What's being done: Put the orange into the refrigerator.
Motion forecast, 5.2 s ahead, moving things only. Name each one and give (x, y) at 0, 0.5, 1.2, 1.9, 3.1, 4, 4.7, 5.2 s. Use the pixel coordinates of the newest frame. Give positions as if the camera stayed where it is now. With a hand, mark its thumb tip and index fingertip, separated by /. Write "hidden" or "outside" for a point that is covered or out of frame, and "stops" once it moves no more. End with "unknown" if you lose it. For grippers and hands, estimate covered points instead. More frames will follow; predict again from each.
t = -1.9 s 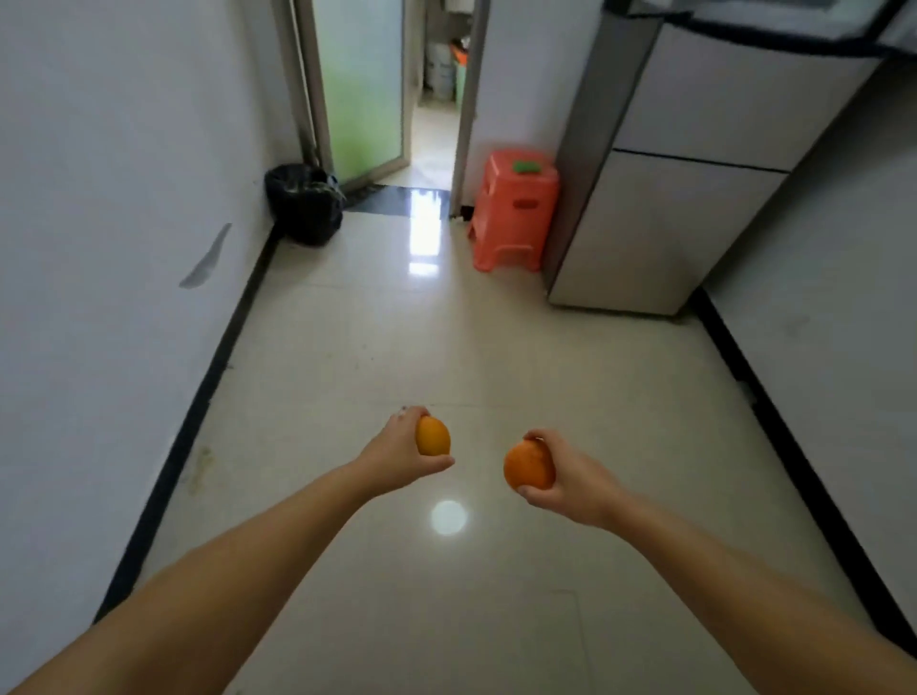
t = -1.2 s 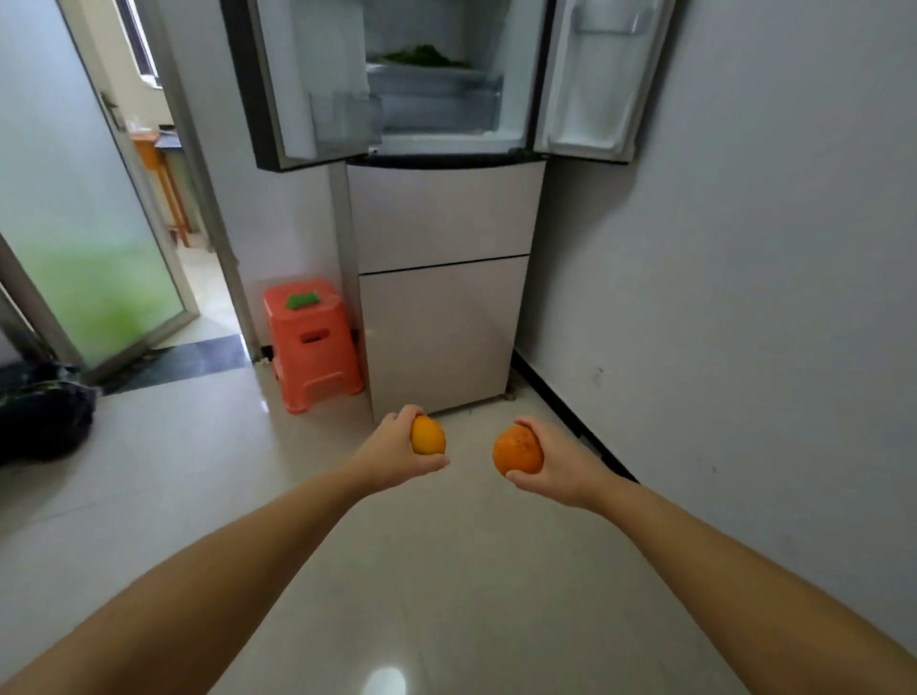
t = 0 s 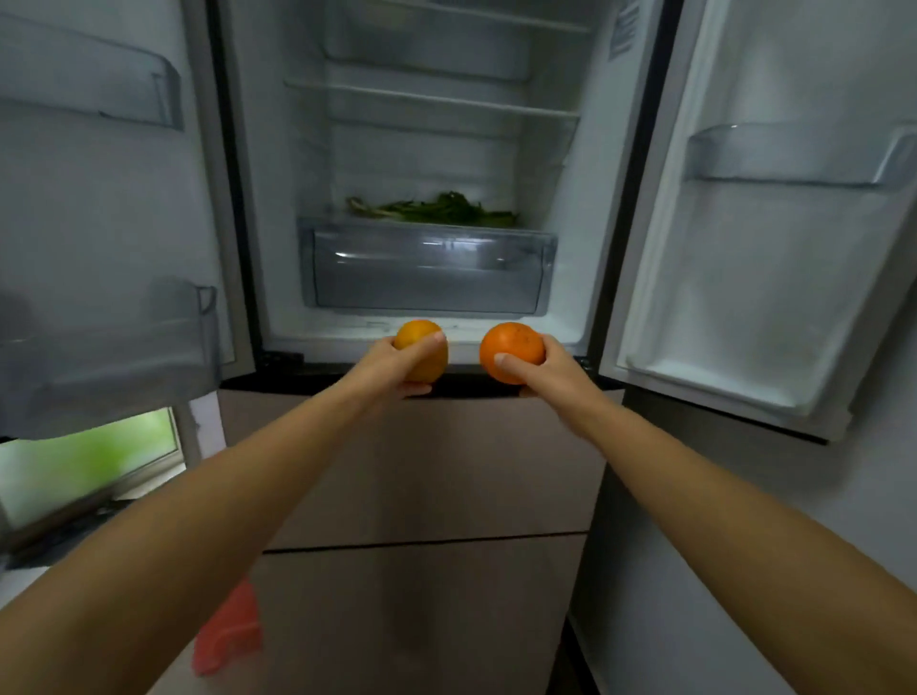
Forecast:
yellowish orange: (421, 350) (404, 235) (411, 224) (409, 252) (441, 286) stops
deep-colored orange: (512, 351) (497, 237) (494, 221) (519, 248) (477, 285) stops
clear plastic fridge drawer: (428, 269) (426, 265) (434, 265) (448, 296) (428, 300) stops
left hand: (443, 331)/(422, 340) (405, 213)/(404, 229) (413, 201)/(411, 211) (409, 217)/(413, 237) (449, 297)/(448, 287) (442, 264)/(434, 261) (383, 271)/(382, 274) outside
right hand: (494, 359)/(515, 336) (501, 224)/(493, 239) (499, 210)/(486, 224) (527, 228)/(508, 252) (470, 289)/(473, 280) (472, 249)/(475, 254) (443, 300)/(446, 295) (78, 661)/(97, 624)

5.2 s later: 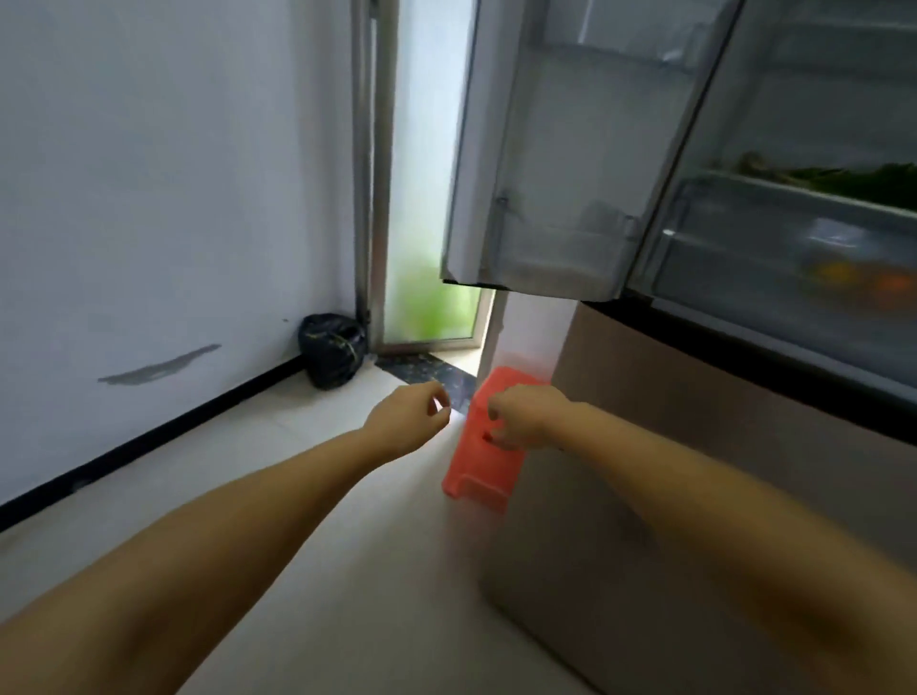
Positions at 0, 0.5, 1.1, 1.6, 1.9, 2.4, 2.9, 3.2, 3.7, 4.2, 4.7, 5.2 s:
left hand: (448, 407)/(447, 407) outside outside outside outside outside outside outside outside outside outside outside
right hand: (489, 428)/(493, 415) (92, 448)/(108, 435) outside outside outside outside outside outside outside outside outside outside

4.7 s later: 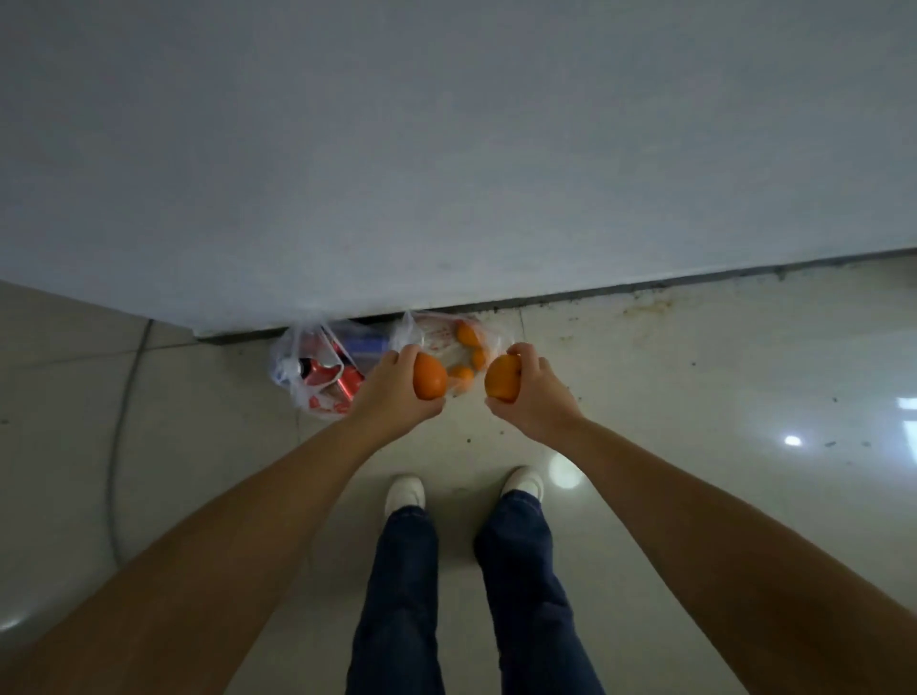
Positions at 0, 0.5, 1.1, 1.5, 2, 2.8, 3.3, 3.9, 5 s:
deep-colored orange: (427, 377) (829, 462) hidden hidden hidden hidden hidden hidden hidden
orange: (504, 378) outside hidden hidden hidden hidden hidden hidden hidden
left hand: (448, 400)/(424, 351) (847, 557)/(875, 415) unknown
right hand: (485, 395)/(508, 344) (880, 642)/outside unknown

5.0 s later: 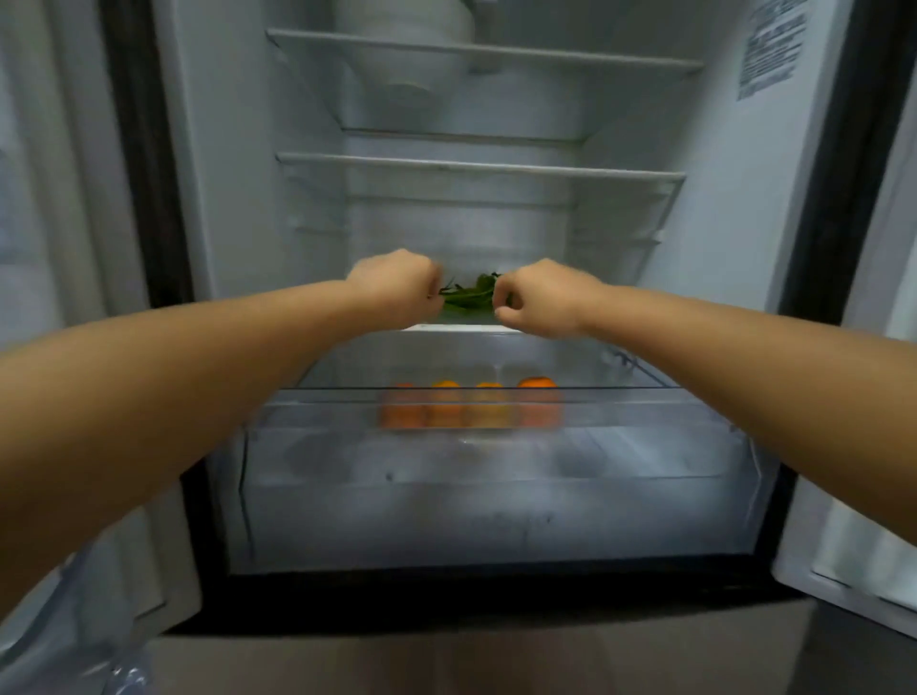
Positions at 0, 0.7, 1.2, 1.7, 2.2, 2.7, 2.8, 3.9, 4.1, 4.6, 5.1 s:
left hand: (438, 291)/(434, 292) outside unknown
right hand: (498, 307)/(497, 308) outside unknown

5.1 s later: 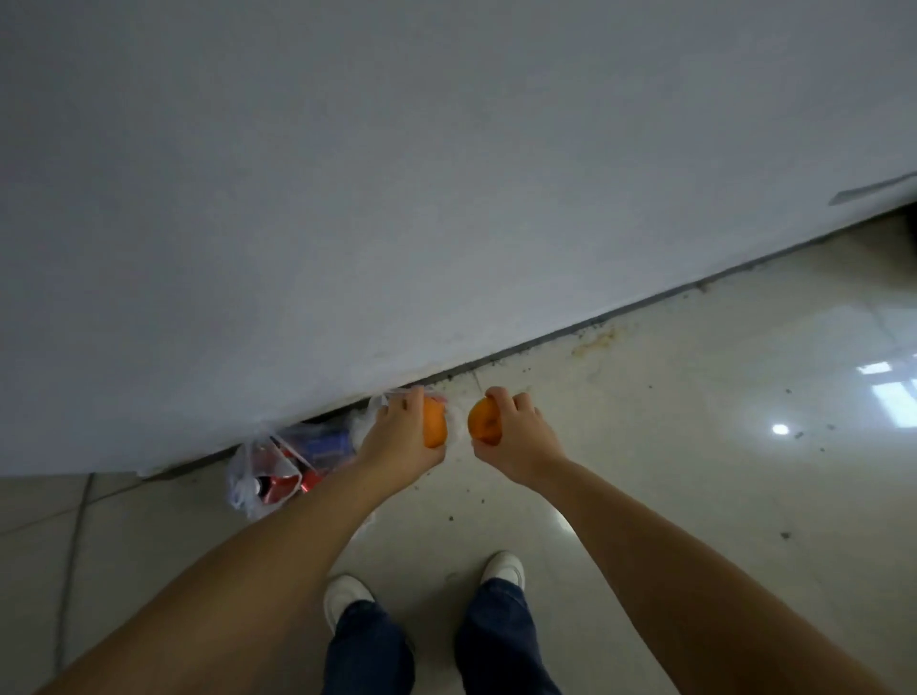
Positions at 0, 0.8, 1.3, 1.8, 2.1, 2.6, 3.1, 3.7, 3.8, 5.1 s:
orange: (430, 423) outside hidden hidden hidden hidden hidden hidden hidden hidden
left hand: (447, 446)/(421, 393) outside unknown

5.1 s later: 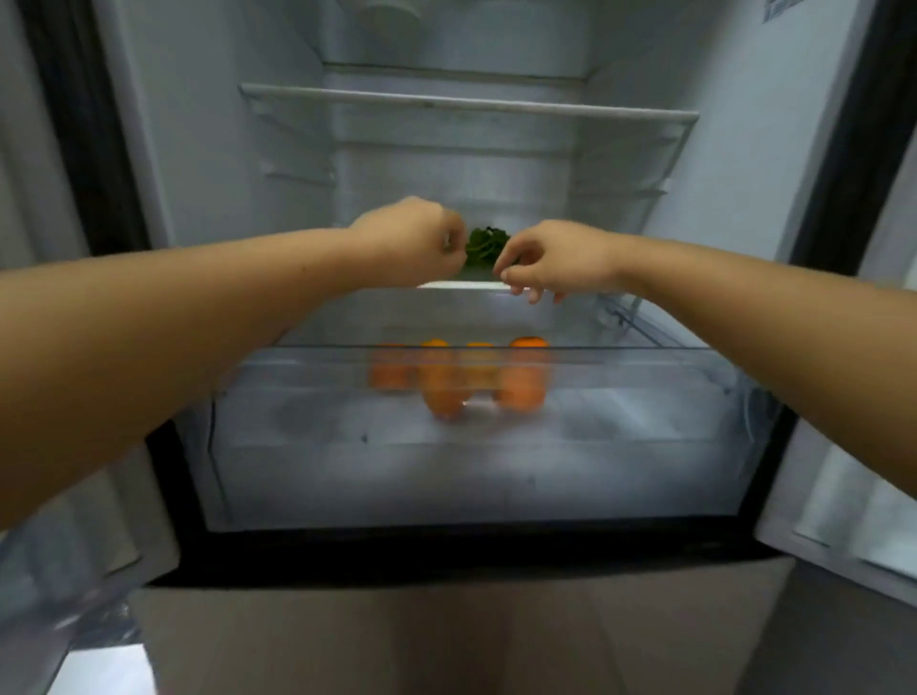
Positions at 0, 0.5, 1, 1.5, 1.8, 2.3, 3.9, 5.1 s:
left hand: (465, 249)/(462, 248) (380, 357)/(375, 360) outside unknown
right hand: (505, 275)/(494, 278) (501, 347)/(485, 346) outside unknown

